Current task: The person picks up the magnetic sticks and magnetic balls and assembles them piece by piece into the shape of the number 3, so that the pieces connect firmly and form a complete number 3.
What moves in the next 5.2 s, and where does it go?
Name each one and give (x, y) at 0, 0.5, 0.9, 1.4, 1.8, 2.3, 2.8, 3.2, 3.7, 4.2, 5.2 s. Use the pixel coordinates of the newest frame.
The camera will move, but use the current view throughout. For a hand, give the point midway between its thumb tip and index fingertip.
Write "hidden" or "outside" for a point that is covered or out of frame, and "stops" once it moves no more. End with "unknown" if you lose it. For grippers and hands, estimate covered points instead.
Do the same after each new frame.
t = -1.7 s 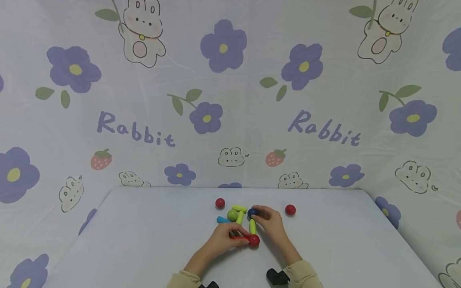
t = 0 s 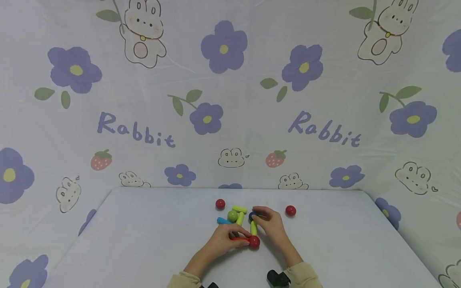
yellow magnetic stick: (240, 209) (240, 209) (240, 209) (239, 210) (239, 209) (239, 209) (241, 206) (246, 203) (252, 203) stops
right hand: (255, 206) (253, 202) (248, 201) (245, 203) (245, 203) (245, 203) (248, 200) (251, 198) (256, 199) stops

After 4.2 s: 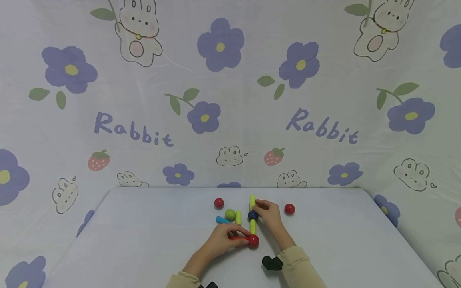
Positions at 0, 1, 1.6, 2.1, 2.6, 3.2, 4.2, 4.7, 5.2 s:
red magnetic ball: (290, 209) (290, 209) (290, 209) (290, 209) (290, 209) (287, 208) (266, 196) (257, 194) (252, 194)
right hand: (256, 199) (257, 197) (256, 199) (259, 196) (282, 190) (285, 199) (266, 191) (260, 189) (255, 189)

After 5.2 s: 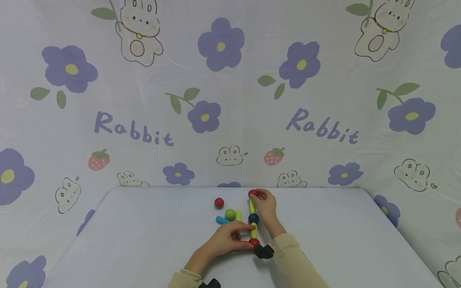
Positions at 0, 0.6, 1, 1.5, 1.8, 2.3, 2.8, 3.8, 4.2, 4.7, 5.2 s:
green magnetic ball: (230, 214) (230, 214) (230, 214) (230, 214) (230, 214) (230, 214) (230, 214) (208, 206) stops
light blue magnetic stick: (223, 221) (223, 221) (223, 221) (223, 221) (223, 221) (223, 221) (223, 221) (223, 221) (223, 221) (220, 221) (213, 219)
left hand: (255, 228) (255, 228) (255, 228) (256, 228) (255, 228) (248, 212) (238, 207) (223, 195) (244, 209) (231, 212) (227, 208)

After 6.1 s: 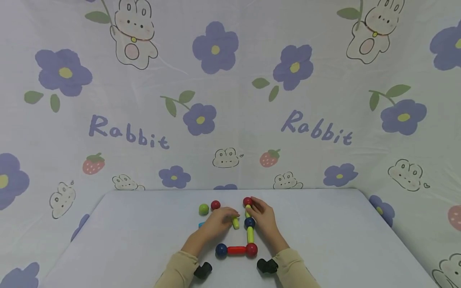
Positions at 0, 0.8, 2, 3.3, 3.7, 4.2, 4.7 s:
yellow magnetic stick: (236, 222) (232, 212) (235, 202) stops
left hand: (239, 212) (237, 206) (238, 197) stops

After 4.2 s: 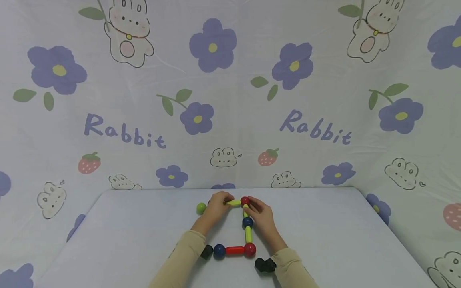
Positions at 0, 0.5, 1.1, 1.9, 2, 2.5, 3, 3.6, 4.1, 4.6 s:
green magnetic ball: (201, 209) (201, 209) (201, 209) (201, 209) (201, 209) (201, 209) (197, 206) (212, 193) (221, 195) (220, 196)
left hand: (236, 197) (235, 196) (234, 192) (220, 193) (218, 193) (210, 196) (208, 199) (221, 187) (228, 189) (228, 191)

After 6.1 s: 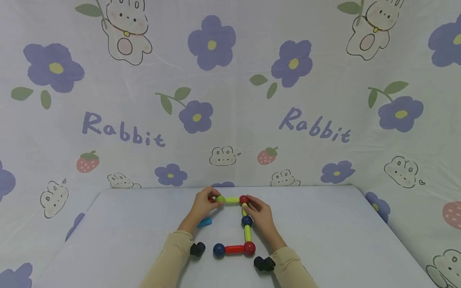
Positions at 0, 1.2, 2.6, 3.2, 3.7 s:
left hand: (226, 194) (226, 189) (215, 205) (215, 214) (218, 212)

